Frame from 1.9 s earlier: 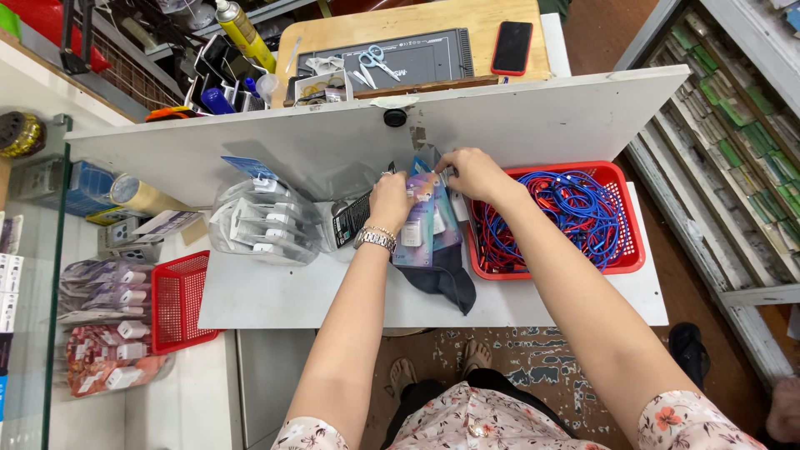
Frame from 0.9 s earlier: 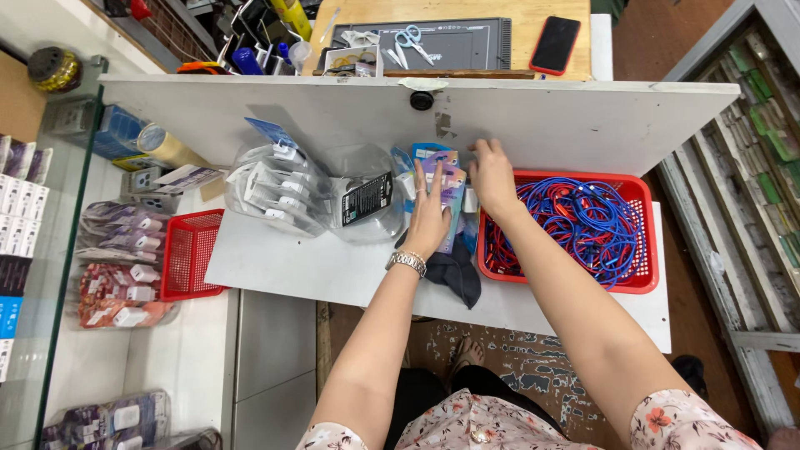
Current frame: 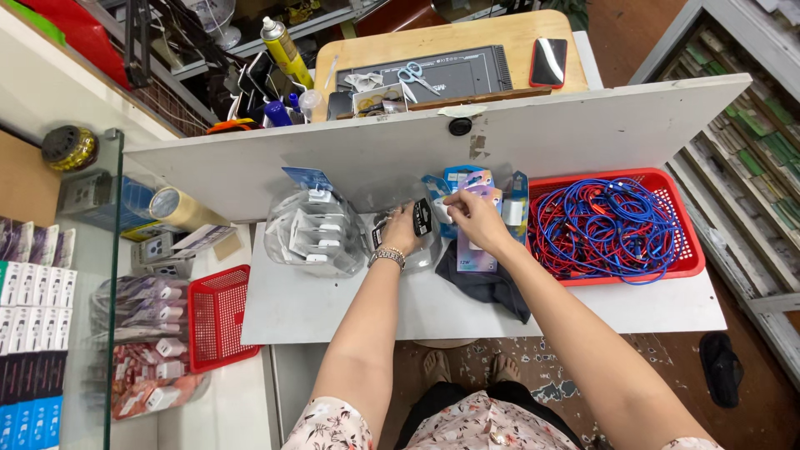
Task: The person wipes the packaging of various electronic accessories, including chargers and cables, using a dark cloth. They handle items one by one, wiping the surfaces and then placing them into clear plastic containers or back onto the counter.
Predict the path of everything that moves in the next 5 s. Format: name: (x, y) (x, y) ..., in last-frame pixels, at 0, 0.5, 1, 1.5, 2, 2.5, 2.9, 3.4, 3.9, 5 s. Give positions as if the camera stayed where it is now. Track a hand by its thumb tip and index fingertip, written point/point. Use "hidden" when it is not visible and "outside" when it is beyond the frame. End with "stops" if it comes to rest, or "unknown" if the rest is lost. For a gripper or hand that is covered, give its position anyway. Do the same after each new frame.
dark grey cloth: (488, 283) (488, 283) (488, 283) (501, 295) (505, 302) (490, 202) (450, 199) (521, 172) (478, 196) (571, 189)
blue charger pack: (410, 221) (399, 208) (475, 233) (474, 239) (479, 240) (492, 256) (485, 257) (457, 236) (462, 214) (486, 215)
left hand: (422, 241)/(412, 204) (379, 188)/(376, 174) (481, 242)/(468, 224) (477, 237)/(468, 225) (479, 238)/(470, 228) (472, 232)/(482, 225) (469, 229)/(464, 219) (464, 235)/(444, 226) (476, 223)/(454, 206) (493, 210)/(470, 202)
right hand: (449, 209)/(449, 202) (423, 205)/(417, 196) (502, 246)/(506, 248) (518, 292)/(515, 277) (531, 276)/(527, 271) (545, 194)/(539, 180) (491, 220)/(501, 203) (577, 177)/(577, 173) (488, 203)/(487, 186) (592, 178)/(604, 173)

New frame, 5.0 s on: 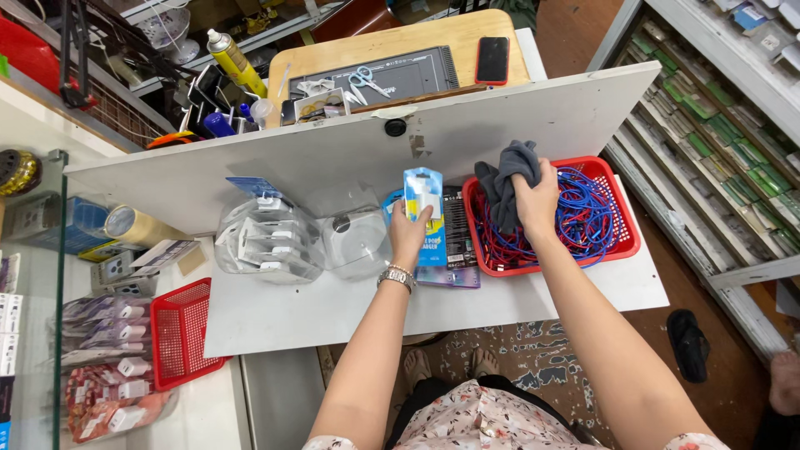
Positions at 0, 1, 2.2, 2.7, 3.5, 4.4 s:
dark grey cloth: (506, 183) (415, 244) (376, 303) (359, 314) (369, 311) (449, 324)
clear plastic container: (354, 238) (350, 252) (355, 280) (375, 310) (351, 299) (351, 291)
blue charger pack: (424, 215) (449, 236) stops
left hand: (430, 209)/(409, 203) (351, 300)/(321, 288) (327, 331)/(311, 297) (327, 354)/(326, 321) (324, 350)/(319, 320) (311, 325)/(297, 305)
right hand: (512, 170)/(524, 165) (408, 235)/(413, 219) (372, 300)/(375, 277) (362, 319)/(353, 296) (354, 316)/(364, 292) (447, 322)/(438, 301)

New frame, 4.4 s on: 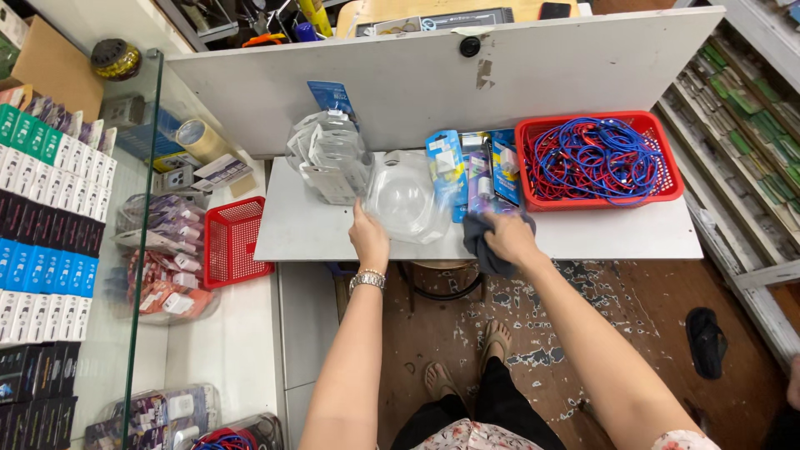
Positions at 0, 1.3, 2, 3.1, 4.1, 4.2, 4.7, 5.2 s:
dark grey cloth: (490, 241) (543, 144) (512, 122) (492, 93) (464, 112) (469, 114) (479, 110) (484, 109)
clear plastic container: (404, 198) (411, 158) stops
blue charger pack: (446, 166) (444, 158) (493, 141) (468, 126) (426, 121) (419, 124) (397, 152) (390, 156)
left hand: (367, 213)/(357, 195) (477, 180)/(463, 176) (503, 140)/(500, 120) (472, 102)/(478, 100) (430, 108)/(429, 101) (421, 108)/(417, 102) (402, 159)/(391, 146) (385, 155)/(374, 166)
right hand: (489, 237)/(483, 220) (561, 129)/(555, 115) (510, 102)/(509, 100) (485, 104)/(500, 80) (454, 132)/(469, 95) (461, 123)/(474, 92) (469, 108)/(480, 91) (477, 104)/(490, 90)

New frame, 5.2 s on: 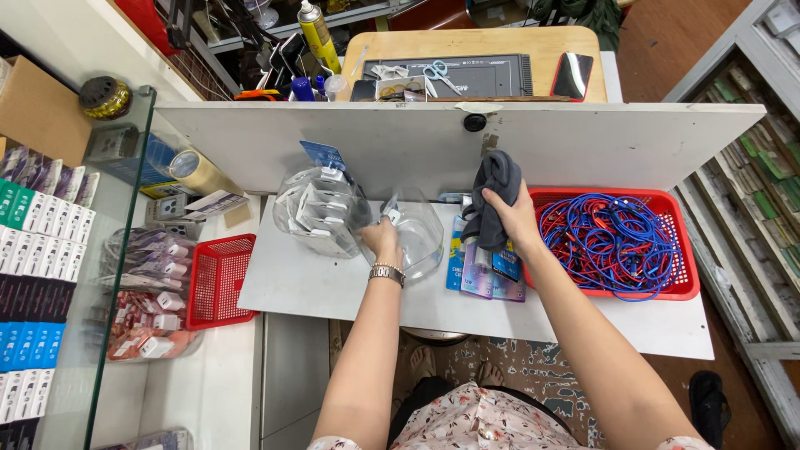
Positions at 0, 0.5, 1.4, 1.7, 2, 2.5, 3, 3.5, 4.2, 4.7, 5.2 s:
dark grey cloth: (492, 196) (502, 194) (534, 192) (581, 202) (595, 215) (515, 222) (538, 205) (521, 203) (507, 195) (491, 235) (457, 175)
blue charger pack: (505, 260) (505, 260) (505, 260) (505, 260) (505, 260) (503, 201) (491, 197) (478, 217) (475, 212) (453, 183) (401, 184)
blue charger pack: (391, 215) (394, 211) (412, 220) (423, 238) stops
left hand: (386, 216)/(374, 225) (381, 200)/(378, 198) (399, 201)/(384, 198) (511, 217)/(507, 214) (510, 248)/(495, 232) (481, 224)/(485, 211) (474, 222)/(472, 200) (481, 218)/(473, 199) (483, 201)/(459, 185) (458, 170)/(431, 164) (405, 185)/(386, 177)
right hand: (485, 192)/(500, 174) (496, 188)/(511, 170) (532, 182)/(548, 165) (582, 191)/(597, 176) (596, 206)/(611, 190) (507, 226)/(528, 202) (529, 196)/(543, 180) (522, 191)/(532, 179) (518, 181)/(483, 183) (481, 231)/(479, 217) (457, 172)/(455, 158)

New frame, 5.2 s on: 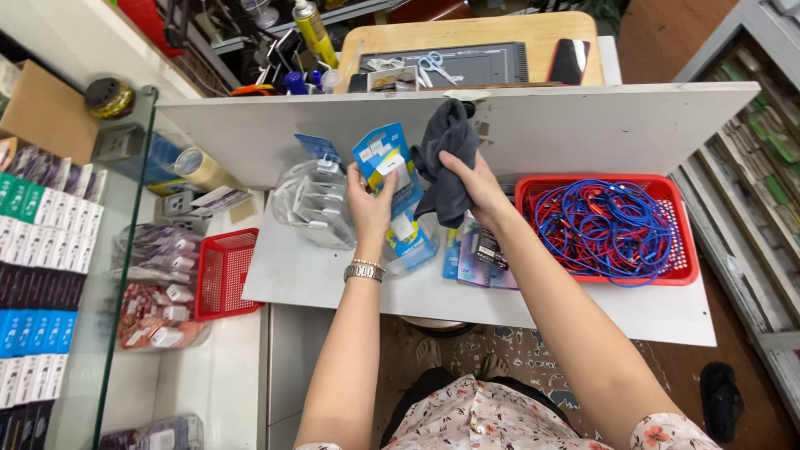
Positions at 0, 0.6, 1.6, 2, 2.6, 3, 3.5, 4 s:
dark grey cloth: (445, 160) (429, 170) (528, 202) (516, 188) (483, 179) (509, 198) (487, 183) (480, 203)
blue charger pack: (389, 169) (397, 217) (405, 217) stops
blue charger pack: (490, 244) (490, 244) (499, 214) (487, 198) (456, 177) (472, 202) (464, 213) (439, 197)
left hand: (394, 171)/(376, 163) (409, 224)/(384, 201) (490, 222)/(493, 215) (467, 223)/(474, 206) (461, 173)/(467, 166) (453, 186)/(465, 181) (439, 192)/(452, 188) (406, 169)/(420, 163)
right hand: (444, 157)/(444, 144) (431, 162)/(436, 153) (526, 199)/(529, 188) (508, 183)/(518, 175) (485, 231)/(493, 198) (496, 203)/(510, 178) (480, 175)/(490, 158) (470, 192)/(476, 170)

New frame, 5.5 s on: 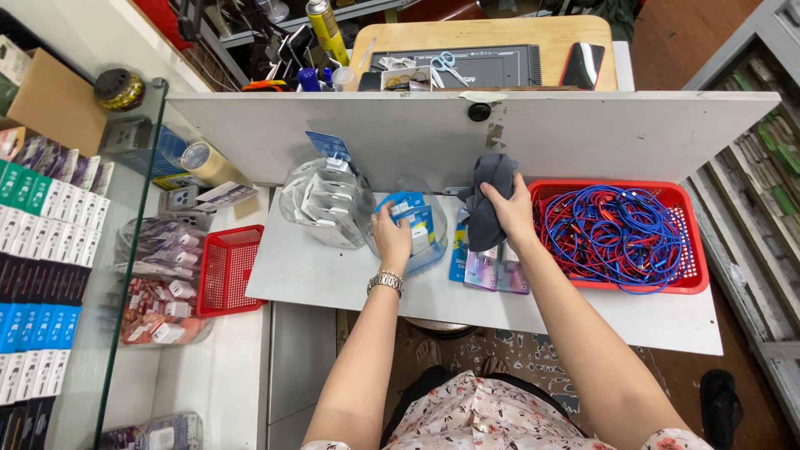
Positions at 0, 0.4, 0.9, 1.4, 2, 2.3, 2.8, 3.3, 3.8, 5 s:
dark grey cloth: (489, 198) (514, 201) (517, 215) (504, 195) (481, 198) (498, 220) (502, 218) (513, 199) (498, 209) (490, 254)
purple holographic charger pack: (482, 260) (482, 260) (483, 235) (491, 193) (443, 175) (449, 197) (484, 209) (488, 215) (483, 212) (439, 190)
left hand: (403, 214)/(391, 198) (479, 213)/(477, 206) (471, 237)/(469, 226) (485, 220)/(486, 202) (440, 185)/(449, 175) (439, 199)/(444, 185) (479, 226)/(485, 216) (487, 223)/(487, 199) (478, 196)/(475, 188) (434, 176)/(434, 167)
right hand: (484, 184)/(494, 173) (507, 196)/(518, 180) (510, 205)/(521, 190) (501, 176)/(511, 165) (466, 210)/(486, 174) (484, 215)/(500, 189) (490, 207)/(502, 192) (503, 188)/(520, 172) (498, 190)/(495, 179) (475, 223)/(485, 208)

